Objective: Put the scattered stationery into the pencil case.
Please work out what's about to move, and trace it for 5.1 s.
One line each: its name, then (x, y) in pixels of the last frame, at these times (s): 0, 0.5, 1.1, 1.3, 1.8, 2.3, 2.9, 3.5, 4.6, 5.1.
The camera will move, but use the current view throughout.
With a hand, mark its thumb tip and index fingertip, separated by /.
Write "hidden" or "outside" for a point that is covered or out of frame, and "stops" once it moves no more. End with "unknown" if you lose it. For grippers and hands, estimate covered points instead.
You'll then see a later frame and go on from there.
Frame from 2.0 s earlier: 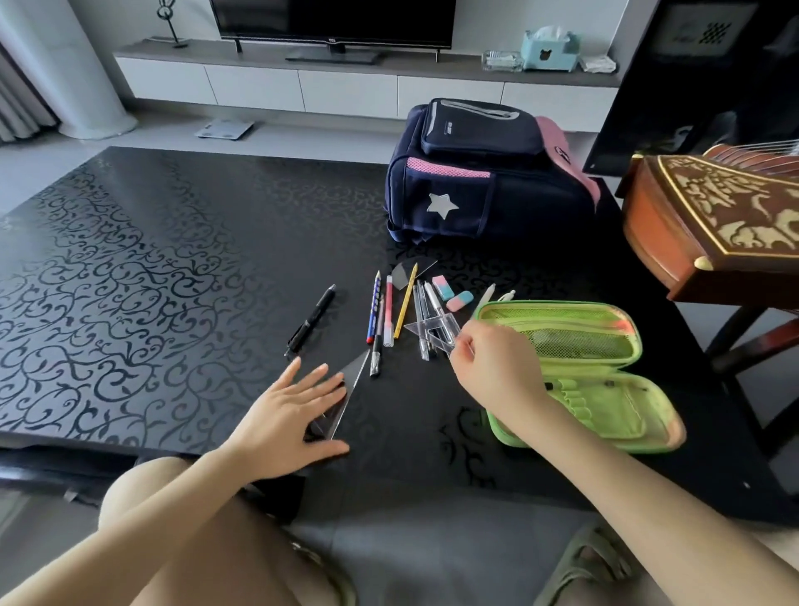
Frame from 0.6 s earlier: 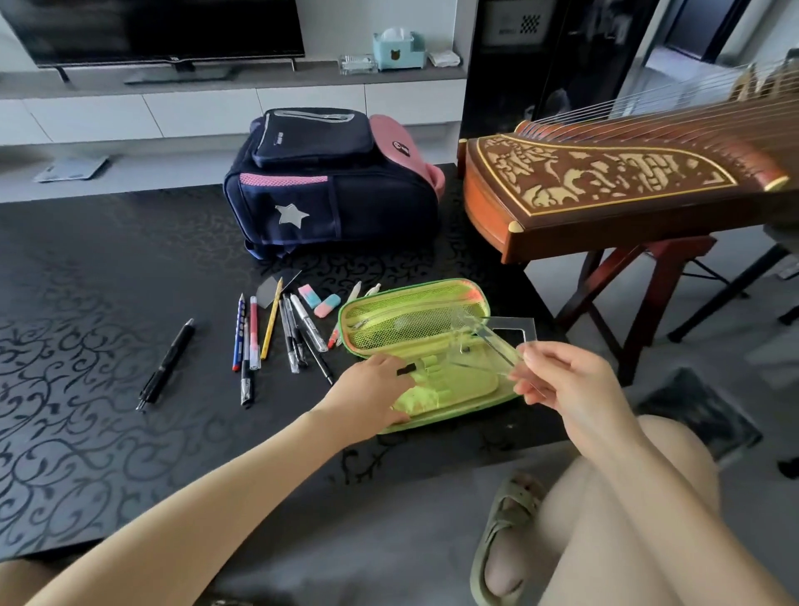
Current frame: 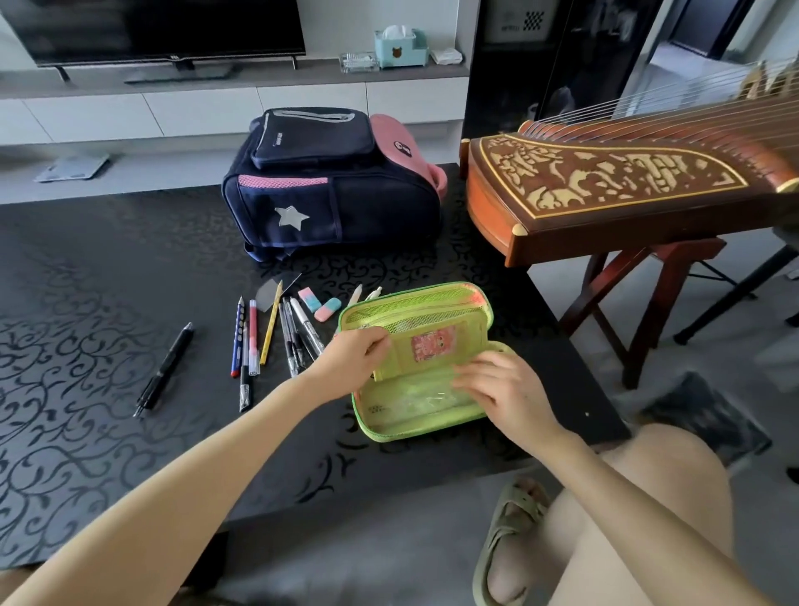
clear protractor: (275, 291) (275, 291) (277, 291) (279, 292) (308, 242) (497, 334) (460, 386) (448, 390) hidden hidden
left hand: (387, 338)/(372, 359) (401, 393)/(403, 397) (256, 339)/(258, 327) (264, 343)/(269, 321) (266, 340)/(260, 325) (411, 415)/(417, 392) (398, 348)/(392, 372) (399, 355)/(395, 372) (254, 374)/(230, 379) (243, 395)/(233, 400)
right hand: (461, 385)/(456, 386) (455, 357)/(432, 352) (295, 276)/(304, 269) (289, 268)/(303, 273) (332, 247)/(330, 240) (515, 354)/(513, 352) (502, 390)/(476, 379) (458, 389)/(463, 358) (317, 369)/(328, 359) (335, 382)/(343, 395)

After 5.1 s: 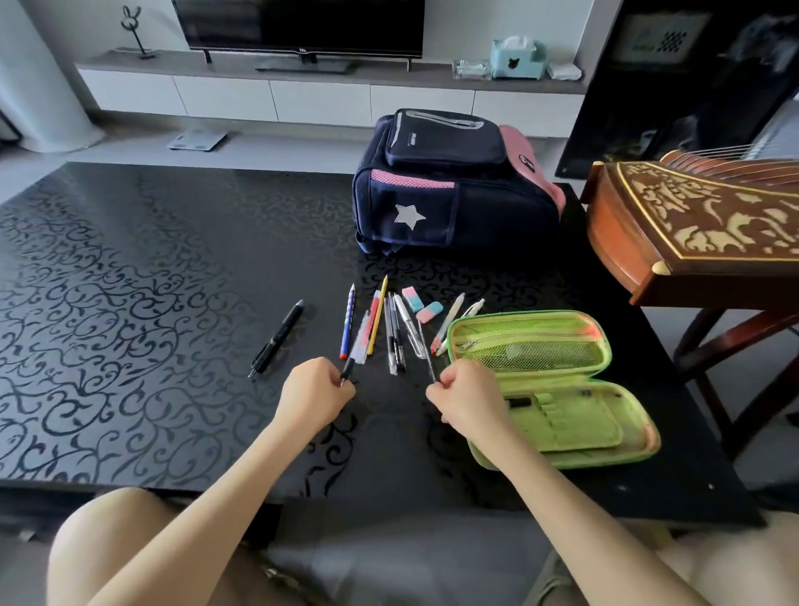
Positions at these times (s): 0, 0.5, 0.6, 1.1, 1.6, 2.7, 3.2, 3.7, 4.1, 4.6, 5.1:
black-capped clear gel pen: (356, 350) (475, 412) (479, 411) (503, 407) (521, 403) (547, 404) stops
slim black pencil: (427, 356) (626, 395) (626, 396) (599, 406) (595, 407) (517, 420) (542, 412) (555, 415) stops
blue patterned pencil: (347, 322) (347, 322) (347, 322) (347, 322) (347, 322) (347, 322) (347, 322) (349, 305) (352, 305) (514, 428) (519, 429)
left hand: (346, 380)/(337, 382) (421, 450)/(426, 437) (421, 458)/(431, 443) (427, 438)/(444, 428) (471, 405)/(476, 403) (483, 410)/(484, 429) (553, 405)/(529, 388) (364, 330)/(358, 334) (341, 314)/(340, 325) (486, 435)/(486, 438) (480, 437)/(486, 441)
right hand: (438, 388)/(448, 404) (624, 433)/(622, 430) (627, 435)/(626, 434) (607, 433)/(606, 428) (606, 434)/(603, 430) (583, 450)/(575, 454) (570, 397)/(560, 403) (423, 352)/(417, 367) (459, 369)/(452, 379) (621, 425)/(616, 424) (607, 425)/(600, 422)

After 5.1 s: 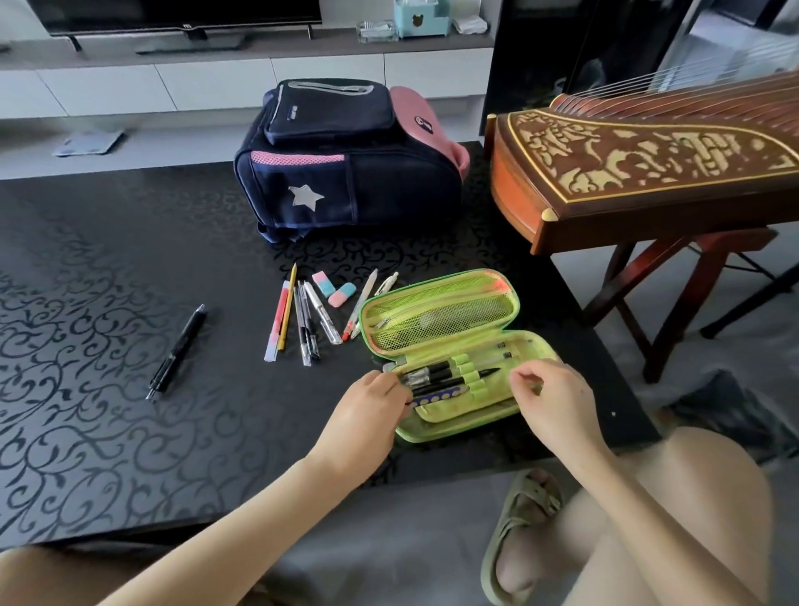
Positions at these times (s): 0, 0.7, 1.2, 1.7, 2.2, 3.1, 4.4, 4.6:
blue patterned pencil: (437, 396) (465, 385) (447, 390) stops
yellow pencil: (287, 306) (287, 306) (285, 304) (285, 293) (375, 339) (479, 407) (412, 392) (412, 392)
red pen with frosted cap: (277, 321) (277, 321) (277, 321) (277, 321) (277, 321) (277, 321) (252, 331) (248, 334)
left hand: (397, 412)/(401, 415) (455, 392)/(442, 393) (269, 331)/(261, 335) (278, 327)/(273, 323) (343, 366)/(332, 370) (409, 405)/(419, 394) (250, 353)/(257, 363) (250, 350)/(250, 360)
right hand: (515, 376)/(509, 375) (518, 382)/(505, 338) (410, 348)/(391, 328) (419, 365)/(407, 350) (535, 366)/(524, 355) (536, 378)/(525, 363) (307, 323)/(315, 321) (307, 337)/(317, 325)

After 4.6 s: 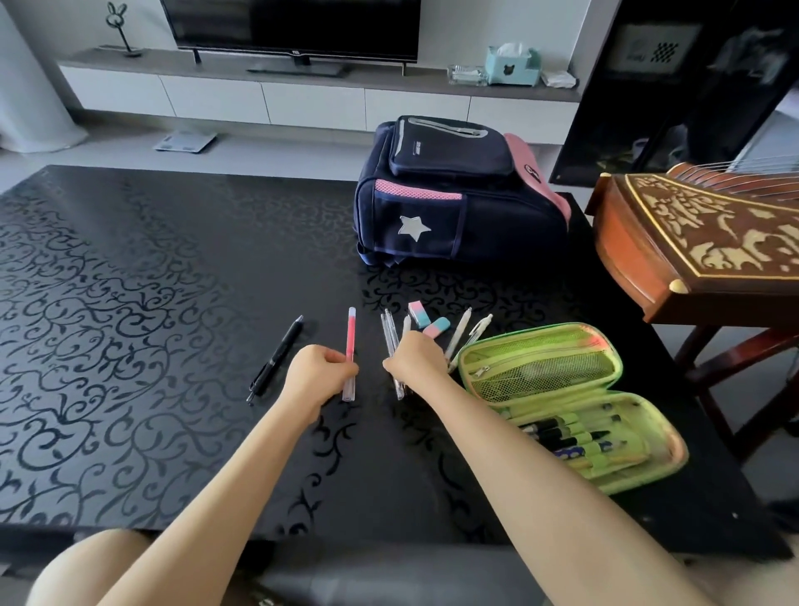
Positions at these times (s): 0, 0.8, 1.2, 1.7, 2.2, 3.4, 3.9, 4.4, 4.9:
red pen with frosted cap: (350, 354) (588, 434) (606, 480) (536, 485) stops
bunch of clear and silver pens: (398, 350) (673, 362) (671, 388) (533, 452) (531, 440) (538, 438) stops
thick black click pen: (276, 357) (276, 357) (276, 357) (276, 357) (276, 357) (282, 347) (316, 334) (553, 448) (556, 456)
white pen with red end: (457, 337) (457, 337) (457, 337) (457, 337) (457, 337) (454, 341) (456, 316) (556, 419) (551, 425)
left hand: (350, 370)/(347, 380) (552, 440)/(560, 435) (575, 519)/(550, 488) (487, 478)/(472, 465) (497, 442)/(487, 428) (294, 356)/(275, 346) (312, 336)/(308, 338) (522, 452)/(520, 451) (512, 413)/(512, 401)
right hand: (397, 365)/(405, 354) (648, 380)/(705, 412) (653, 407)/(716, 437) (552, 479)/(596, 473) (550, 465)/(581, 455) (473, 312)/(457, 305) (490, 306)/(494, 306) (592, 428)/(583, 423) (566, 398)/(552, 393)

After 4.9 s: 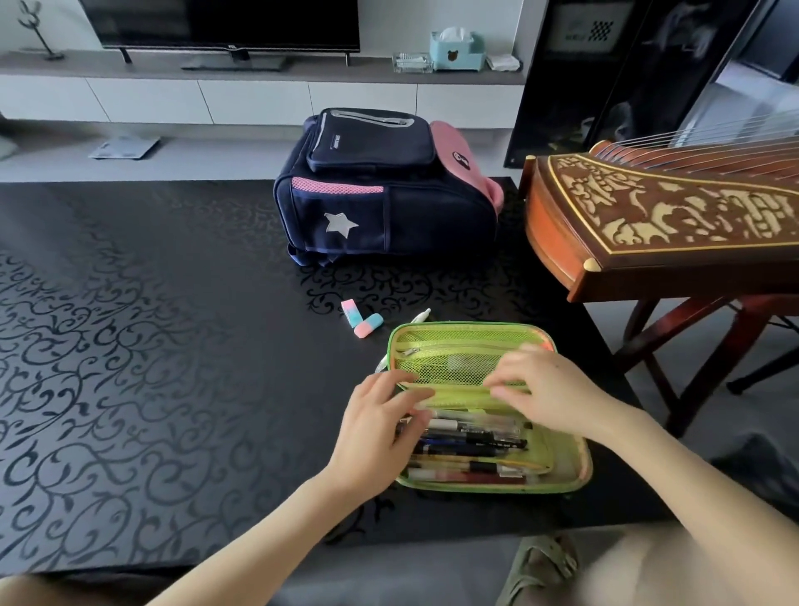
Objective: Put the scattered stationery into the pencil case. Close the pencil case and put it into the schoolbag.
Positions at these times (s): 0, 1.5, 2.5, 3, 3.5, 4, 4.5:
green pencil case: (484, 406) (484, 406) (484, 406) (484, 406) (484, 406) (476, 398) (504, 448)
white click pen: (403, 339) (468, 460) (500, 481) (500, 481) (500, 481) (500, 481) hidden
pink and blue eraser: (352, 312) (352, 312) (382, 319) (459, 371) (549, 432) (549, 432) hidden
left hand: (428, 407)/(433, 394) (344, 364)/(353, 359) (406, 317)/(395, 322) (582, 425)/(547, 412) (592, 388)/(541, 414) (378, 302)/(393, 323) (480, 505)/(485, 396)
right hand: (486, 386)/(475, 382) (516, 451)/(521, 454) (550, 407)/(547, 412) (592, 417)/(588, 425) (602, 401)/(594, 410) (538, 329)/(530, 321) (592, 463)/(578, 440)

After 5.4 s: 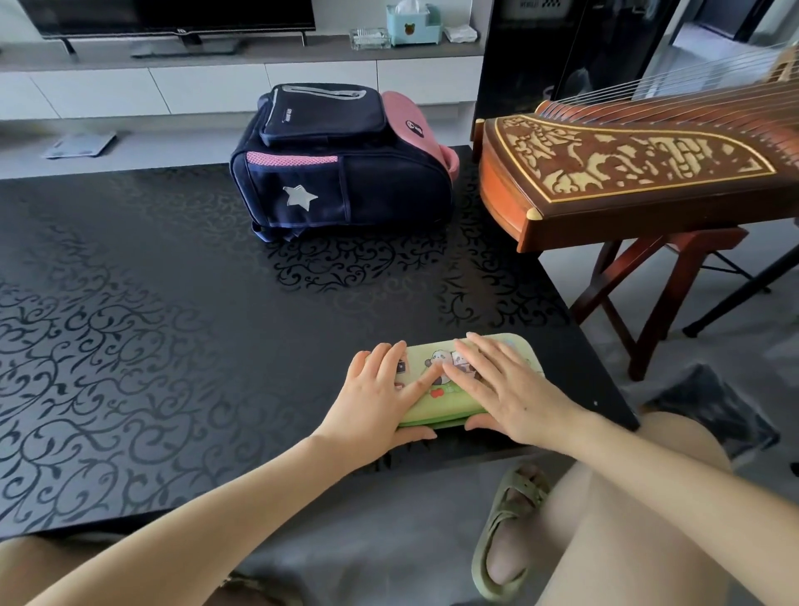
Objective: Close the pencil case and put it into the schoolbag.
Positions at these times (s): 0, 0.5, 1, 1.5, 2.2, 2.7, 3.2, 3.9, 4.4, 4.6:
green pencil case: (457, 381) (435, 379) (437, 380) (436, 383) (409, 394) (386, 403) (390, 398) (389, 398) (384, 378) (448, 347)
left hand: (436, 426)/(435, 357) (403, 320)/(413, 330) (381, 343)/(387, 360) (335, 360)/(371, 355) (312, 448)/(312, 475) (370, 453)/(371, 485) (410, 394)/(411, 363) (408, 449)/(409, 359) (394, 423)/(399, 327) (379, 355)/(376, 281)
right hand: (460, 421)/(447, 358) (459, 422)/(437, 360) (450, 415)/(431, 357) (448, 416)/(431, 363) (417, 429)/(400, 376) (414, 444)/(377, 384) (378, 455)/(395, 487) (466, 349)/(481, 353) (401, 424)/(400, 328) (447, 382)/(469, 316)

